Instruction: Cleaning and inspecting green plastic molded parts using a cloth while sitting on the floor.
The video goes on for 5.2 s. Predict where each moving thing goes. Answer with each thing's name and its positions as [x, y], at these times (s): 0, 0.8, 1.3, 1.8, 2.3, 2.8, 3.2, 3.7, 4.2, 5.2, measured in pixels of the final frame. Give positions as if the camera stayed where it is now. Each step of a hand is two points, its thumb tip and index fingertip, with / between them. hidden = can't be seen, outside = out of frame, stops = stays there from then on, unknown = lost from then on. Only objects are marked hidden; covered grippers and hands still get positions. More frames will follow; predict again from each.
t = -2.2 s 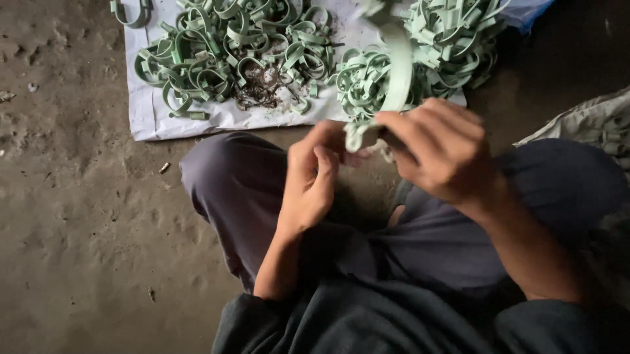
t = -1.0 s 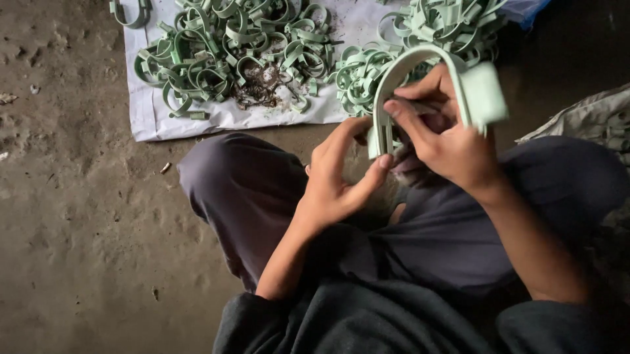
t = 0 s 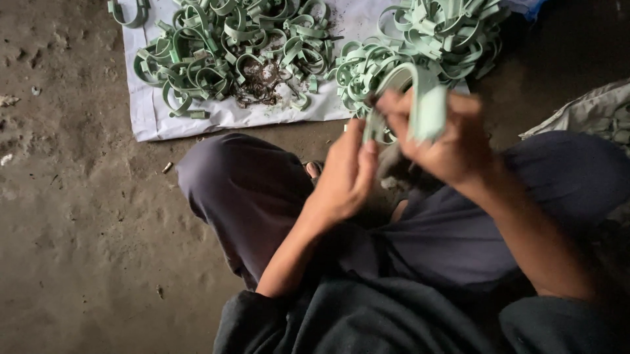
pale green U-shaped plastic clamp: [408, 79] [388, 74] [385, 75] [390, 67] [366, 111] [365, 114] [375, 136] [394, 104] [359, 98] [376, 123]
dirty pinkish cloth rag: [396, 152] [381, 145] [393, 148] [396, 139] [389, 148] [405, 132] [399, 152] [405, 141] [417, 114] [404, 134]
left hand: [372, 142]/[372, 144] [351, 133]/[353, 141] [359, 136]/[360, 143] [372, 205]/[352, 139] [359, 151]/[372, 163] [352, 157]/[357, 156] [325, 138]/[314, 141] [381, 142]/[366, 126] [358, 149]/[362, 139] [341, 143]/[358, 141]
right hand: [386, 111]/[392, 98] [374, 120]/[366, 102] [385, 91]/[380, 78] [385, 89]/[383, 81] [389, 112]/[364, 97] [403, 61]/[404, 52] [395, 101]/[371, 80] [368, 132]/[378, 106] [411, 112]/[411, 83] [391, 127]/[388, 117]

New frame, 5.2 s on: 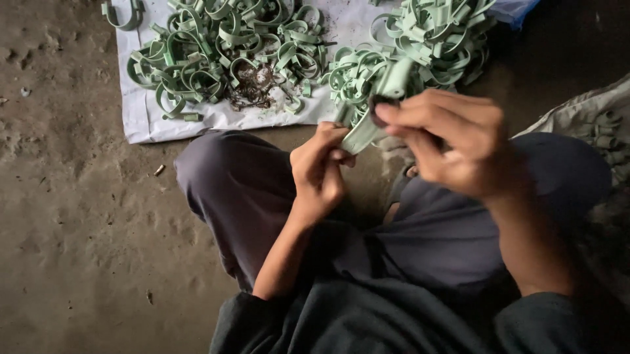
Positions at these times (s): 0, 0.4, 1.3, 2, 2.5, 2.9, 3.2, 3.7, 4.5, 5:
pale green U-shaped plastic clamp: [369, 123] [359, 109] [362, 117] [364, 115] [363, 117] [359, 106] [356, 109] [382, 128] [364, 171] [340, 121]
dirty pinkish cloth rag: [396, 133] [399, 127] [418, 130] [393, 131] [393, 143] [376, 149] [376, 151] [399, 132] [369, 157] [380, 138]
left hand: [335, 142]/[352, 140] [330, 151]/[346, 148] [325, 160]/[340, 162] [332, 148]/[349, 159] [329, 154]/[348, 156] [332, 143]/[347, 141] [332, 136]/[350, 132] [364, 149]/[369, 132] [297, 155]/[306, 122] [316, 136]/[296, 132]
right hand: [384, 126]/[380, 116] [409, 90]/[402, 85] [418, 108]/[430, 87] [410, 126]/[394, 101] [404, 99]/[403, 91] [398, 119]/[381, 113] [390, 121]/[370, 109] [421, 68]/[408, 45] [392, 91]/[375, 77] [369, 141]/[386, 119]

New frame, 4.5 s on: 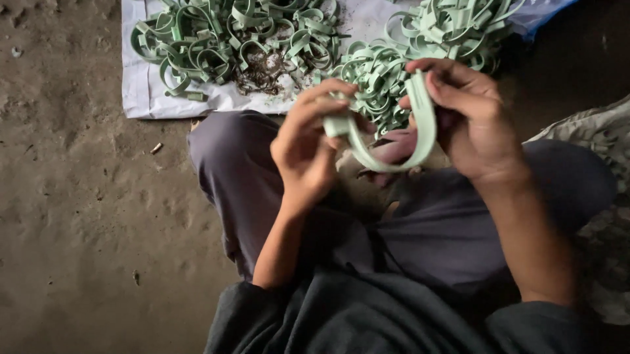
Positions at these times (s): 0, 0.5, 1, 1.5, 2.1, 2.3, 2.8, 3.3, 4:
pale green U-shaped plastic clamp: [394, 162] [375, 108] [398, 103] [385, 84] [399, 69] [403, 71] [394, 61] [386, 67] [417, 86]
dirty pinkish cloth rag: [394, 149] [418, 129] [413, 132] [414, 113] [397, 148] [403, 144] [397, 125] [383, 144] [447, 120]
left hand: [336, 137]/[346, 105] [348, 122]/[328, 115] [358, 136]/[339, 138] [370, 115]/[378, 126] [378, 127]/[389, 115] [370, 129]/[384, 120] [370, 125]/[379, 118] [360, 133]/[372, 121] [414, 183]/[393, 145]
right hand: [427, 84]/[409, 69] [407, 131]/[425, 110] [443, 76]/[436, 69] [401, 102]/[414, 85] [419, 102]/[402, 104] [414, 114]/[401, 111] [397, 122]/[397, 111] [394, 126]/[382, 124] [480, 69]/[481, 64]

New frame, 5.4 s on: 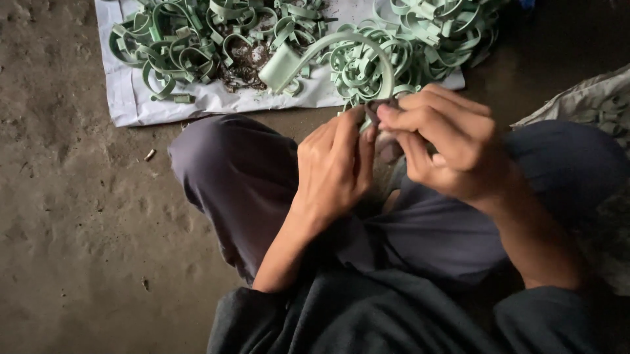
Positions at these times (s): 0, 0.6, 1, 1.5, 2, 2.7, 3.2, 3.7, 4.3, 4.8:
pale green U-shaped plastic clamp: [359, 44] [416, 74] [424, 82] [380, 91] [388, 107] [417, 113] [427, 130] [411, 133] [383, 100] [374, 89]
dirty pinkish cloth rag: [386, 136] [431, 100] [428, 144] [412, 135] [418, 134] [433, 147] [468, 153] [444, 170] [403, 164] [392, 153]
left hand: [370, 129]/[365, 116] [397, 161]/[407, 128] [384, 155]/[391, 134] [353, 139]/[370, 147] [362, 141]/[370, 148] [363, 149]/[382, 155] [362, 184]/[373, 182] [389, 181]/[392, 172] [371, 149]/[368, 139] [373, 143]/[371, 111]
right hand: [386, 114]/[389, 120] [471, 33]/[488, 36] [414, 113]/[393, 117] [421, 114]/[428, 93] [429, 81]/[433, 78] [451, 72]/[443, 61] [483, 84]/[452, 61] [436, 109]/[435, 105] [393, 149]/[390, 145] [402, 110]/[409, 125]

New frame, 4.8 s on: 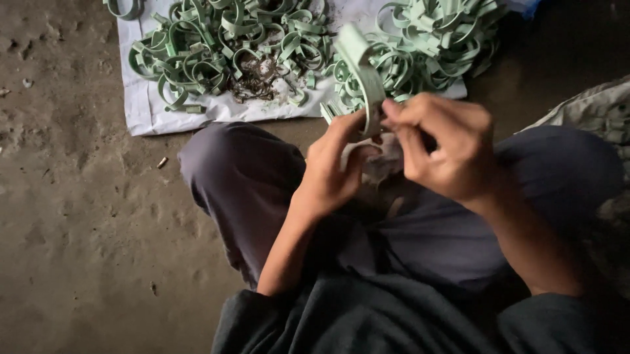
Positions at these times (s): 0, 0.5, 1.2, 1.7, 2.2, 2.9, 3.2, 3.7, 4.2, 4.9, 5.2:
pale green U-shaped plastic clamp: [369, 93] [377, 96] [396, 119] [379, 137] [350, 130] [387, 127] [356, 137] [329, 114] [356, 105] [296, 114] [295, 109]
dirty pinkish cloth rag: [384, 152] [395, 146] [428, 143] [432, 151] [430, 154] [408, 164] [390, 161] [393, 153] [365, 162] [370, 132] [358, 144]
left hand: [369, 145]/[366, 114] [350, 135]/[368, 122] [367, 139]/[377, 131] [342, 172]/[347, 158] [409, 158]/[425, 109] [385, 184]/[357, 103] [298, 179]/[295, 143] [306, 154]/[321, 135] [335, 149]/[350, 138] [353, 128]/[343, 107] [336, 123]/[340, 103]
right hand: [393, 112]/[399, 125] [395, 91]/[402, 109] [432, 108]/[422, 69] [453, 112]/[471, 114] [420, 170]/[431, 138] [451, 190]/[468, 137] [436, 163]/[431, 139] [439, 130]/[459, 95] [370, 146]/[372, 153] [373, 100]/[373, 105] [371, 117]/[358, 124]

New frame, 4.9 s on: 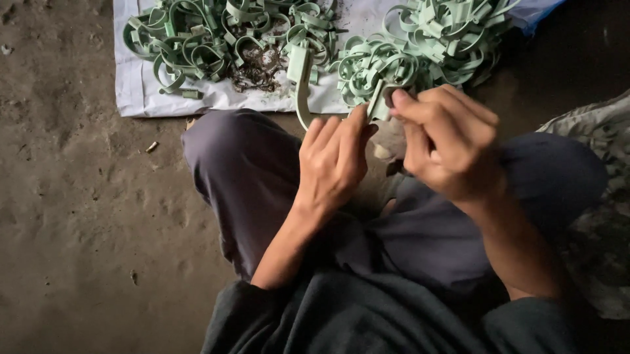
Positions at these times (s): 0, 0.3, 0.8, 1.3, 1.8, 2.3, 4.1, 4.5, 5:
pale green U-shaped plastic clamp: [315, 108] [314, 103] [319, 88] [336, 81] [364, 92] [371, 91] hidden hidden hidden
dirty pinkish cloth rag: [392, 133] [377, 144] [437, 142] [385, 127] [408, 147] [402, 167] [403, 101] [408, 93] [398, 101]
left hand: [372, 127]/[363, 105] [356, 121]/[360, 101] [350, 107]/[354, 99] [359, 127]/[354, 99] [419, 157]/[400, 154] [419, 150]/[419, 139] [383, 100]/[380, 116] [394, 94]/[388, 114] [384, 110]/[386, 121]
right hand: [397, 100]/[398, 105] [394, 118]/[379, 123] [440, 130]/[485, 101] [404, 101]/[386, 82] [452, 115]/[445, 87] [422, 153]/[441, 113] unknown

